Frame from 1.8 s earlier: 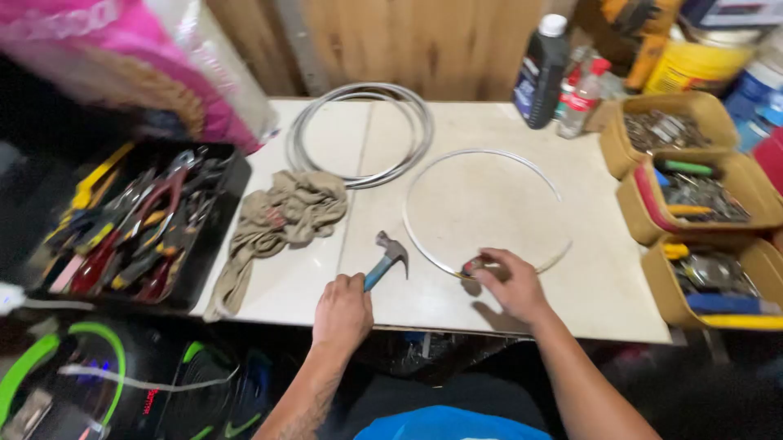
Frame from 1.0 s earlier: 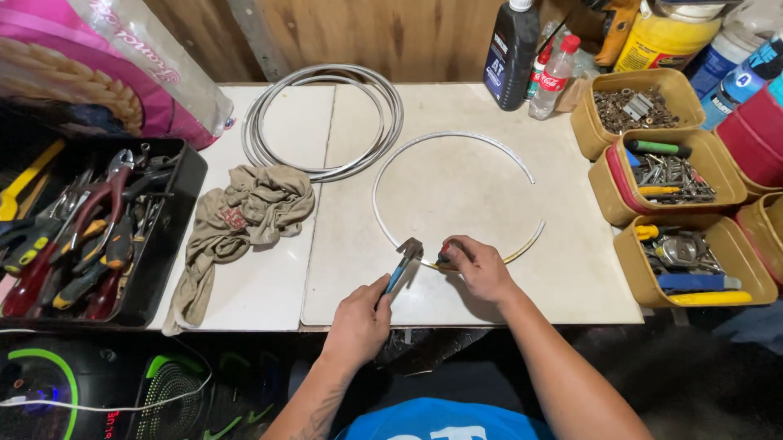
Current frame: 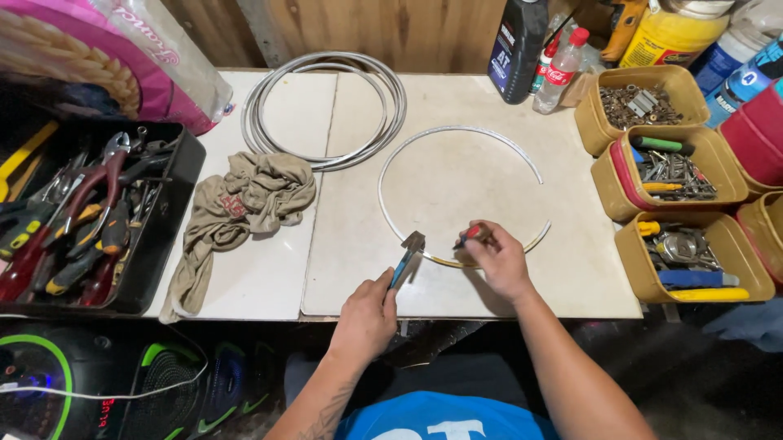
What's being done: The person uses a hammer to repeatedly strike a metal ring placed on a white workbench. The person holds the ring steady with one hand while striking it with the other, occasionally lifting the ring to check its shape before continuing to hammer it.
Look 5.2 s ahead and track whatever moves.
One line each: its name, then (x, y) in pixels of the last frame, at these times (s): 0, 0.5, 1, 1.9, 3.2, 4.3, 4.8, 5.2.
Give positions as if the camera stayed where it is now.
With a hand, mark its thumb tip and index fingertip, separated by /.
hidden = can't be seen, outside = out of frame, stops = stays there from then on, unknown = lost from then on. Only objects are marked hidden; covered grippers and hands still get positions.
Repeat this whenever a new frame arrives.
blue-handled claw hammer: (406, 258) (410, 255) (410, 256) (444, 248) (416, 252) (410, 251) stops
red and black punch tool: (471, 235) (463, 239) (459, 242) (456, 247) (455, 247) (454, 249) (456, 233) (457, 236)
left hand: (393, 293)/(392, 270) (396, 290)/(396, 268) (396, 291)/(396, 268) (421, 297)/(425, 260) (400, 291)/(403, 266) stops
right hand: (466, 246)/(471, 224) (455, 251)/(461, 229) (450, 257)/(456, 232) (450, 259)/(448, 242) (448, 263)/(451, 238) (457, 257)/(460, 237) (460, 245)/(465, 222) (455, 247)/(462, 221)

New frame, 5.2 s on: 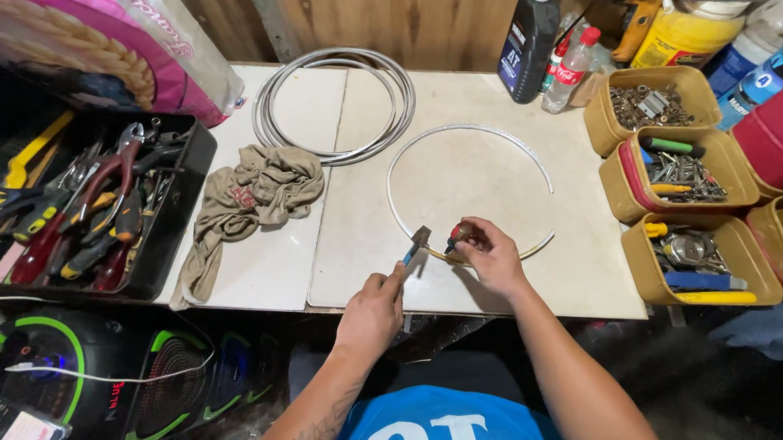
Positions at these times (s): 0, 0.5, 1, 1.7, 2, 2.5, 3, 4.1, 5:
blue-handled claw hammer: (412, 249) (412, 249) (412, 250) (413, 250) (413, 250) (436, 227) (442, 240) (436, 247) (428, 246)
red and black punch tool: (459, 235) (459, 237) (458, 238) (457, 237) (455, 238) (454, 241) (452, 247) (455, 248) (448, 246)
open C-shaped metal ring: (471, 194) (471, 194) (471, 194) (471, 194) (471, 194) (462, 195) (457, 196) stops
left hand: (399, 290)/(403, 265) (398, 290)/(402, 265) (398, 290)/(402, 265) (399, 290)/(403, 266) (400, 292)/(403, 265) (413, 280)/(418, 243) (417, 289)/(426, 253) (411, 298)/(417, 264) (406, 298)/(409, 265)
right hand: (457, 246)/(464, 220) (453, 250)/(462, 224) (454, 252)/(462, 225) (453, 250)/(457, 224) (453, 251)/(457, 225) (449, 253)/(448, 236) (448, 259)/(447, 247) (450, 260)/(450, 244) (446, 260)/(444, 246)

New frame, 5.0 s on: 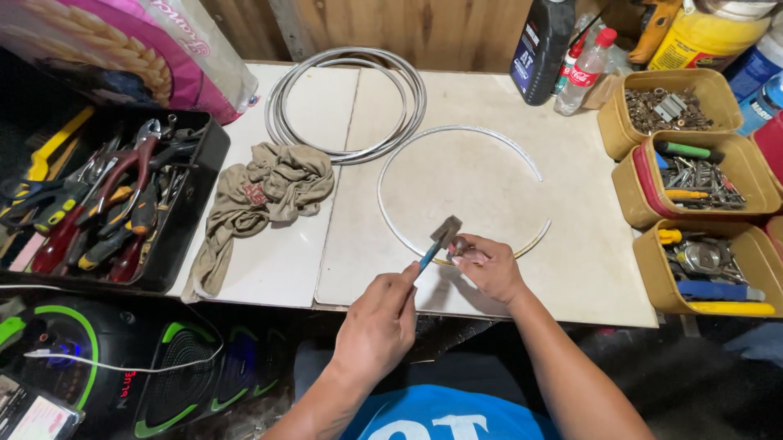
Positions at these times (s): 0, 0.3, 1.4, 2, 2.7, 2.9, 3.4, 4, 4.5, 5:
blue-handled claw hammer: (436, 246) (446, 236) (448, 261) (444, 254) (415, 256) stops
red and black punch tool: (456, 247) (458, 247) (464, 258) (460, 253) (457, 245) (455, 252) (464, 256) (478, 248) (470, 246) (465, 249)
left hand: (412, 297)/(416, 265) (418, 288)/(425, 250) (422, 312)/(432, 276) (415, 304)/(420, 270) (398, 296)/(403, 271) stops
right hand: (454, 260)/(452, 246) (454, 261)/(453, 246) (451, 263)/(450, 256) (453, 264)/(450, 249) (450, 255)/(451, 241) (454, 262)/(450, 245) (462, 263)/(464, 248) (481, 257)/(485, 238) (473, 255)/(479, 236) (464, 261)/(467, 239)

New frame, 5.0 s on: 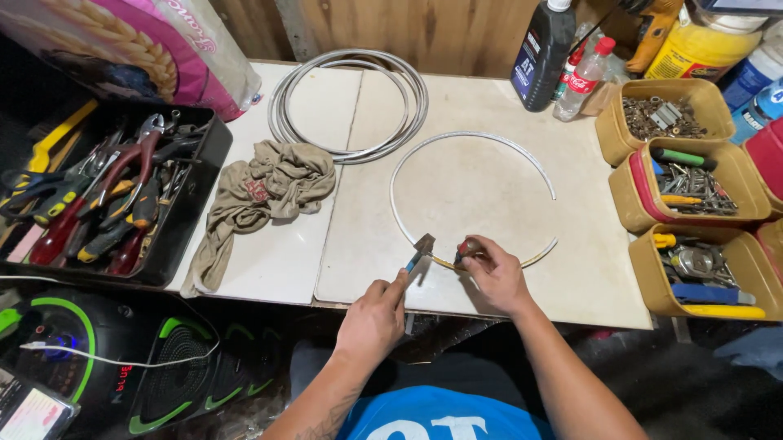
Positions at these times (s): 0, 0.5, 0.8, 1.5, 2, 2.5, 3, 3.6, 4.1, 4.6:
blue-handled claw hammer: (417, 255) (435, 237) (450, 245) (456, 244) (449, 253) (456, 249) (448, 243) (447, 268) (413, 265) (413, 267)
open C-shaped metal ring: (473, 202) (457, 203) (457, 203) (457, 202) (454, 207) (458, 207) (461, 206) (464, 208) (467, 195) (467, 195)
left hand: (399, 299)/(405, 270) (413, 283)/(422, 254) (427, 293)/(434, 258) (429, 295)/(438, 258) (423, 307)/(433, 266) (429, 296)/(436, 261) (422, 296)/(429, 261) (422, 318)/(428, 282) (396, 309)/(399, 279) (394, 310)/(399, 281)
right hand: (464, 261)/(468, 240) (459, 262)/(460, 241) (462, 266)/(461, 245) (459, 269)/(457, 250) (457, 270)/(454, 252) (460, 271)/(457, 253) (460, 273)/(456, 258) (469, 275)/(457, 268) (459, 256)/(454, 246) (463, 252)/(455, 240)

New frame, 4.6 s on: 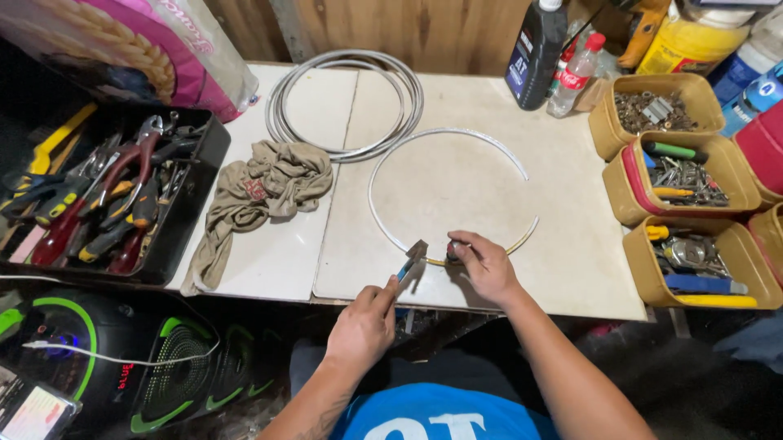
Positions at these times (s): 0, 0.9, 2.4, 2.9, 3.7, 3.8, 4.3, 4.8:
blue-handled claw hammer: (409, 263) (409, 261) (400, 228) (401, 228) (402, 228) (402, 228) (403, 226) (435, 213)
red and black punch tool: (454, 251) (489, 250) (451, 222) (452, 222) (451, 223) (450, 224) stops
left hand: (391, 305)/(395, 277) (390, 303)/(394, 273) (386, 262)/(390, 244) (386, 261)/(390, 244) (386, 263)/(390, 246) (386, 262)/(391, 245) (387, 261)/(390, 242) (410, 254)/(418, 233)
right hand: (458, 247)/(451, 236) (492, 254)/(505, 243) (445, 232)/(454, 207) (444, 231)/(455, 207) (441, 233)/(453, 209) (440, 234)/(451, 210) (439, 237)/(442, 224) (437, 238)/(441, 227)

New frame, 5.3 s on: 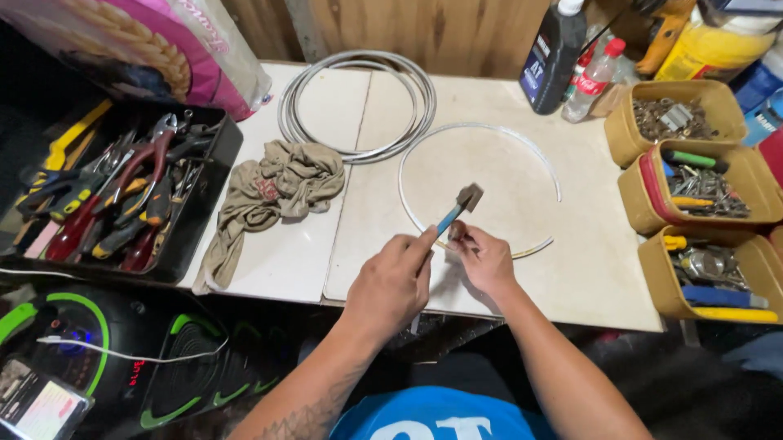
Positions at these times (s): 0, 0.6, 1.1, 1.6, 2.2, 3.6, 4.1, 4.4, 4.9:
blue-handled claw hammer: (454, 213) (453, 223) (449, 228) (450, 217) (442, 232) (421, 248) stops
red and black punch tool: (456, 232) (457, 233) (457, 235) (455, 233) (456, 236) (486, 259) (480, 254) (472, 254) (472, 248)
left hand: (428, 256)/(434, 232) (427, 263)/(433, 242) (424, 266)/(429, 248) (424, 258)/(429, 236) (424, 268)/(426, 243) (404, 284)/(408, 261) stops
right hand: (449, 242)/(453, 233) (451, 243)/(453, 233) (447, 243)/(453, 236) (447, 245)/(453, 236) (449, 246)/(454, 233) (495, 265)/(493, 252) (484, 258)/(480, 238) (470, 254)/(464, 235) (468, 244)/(465, 226)

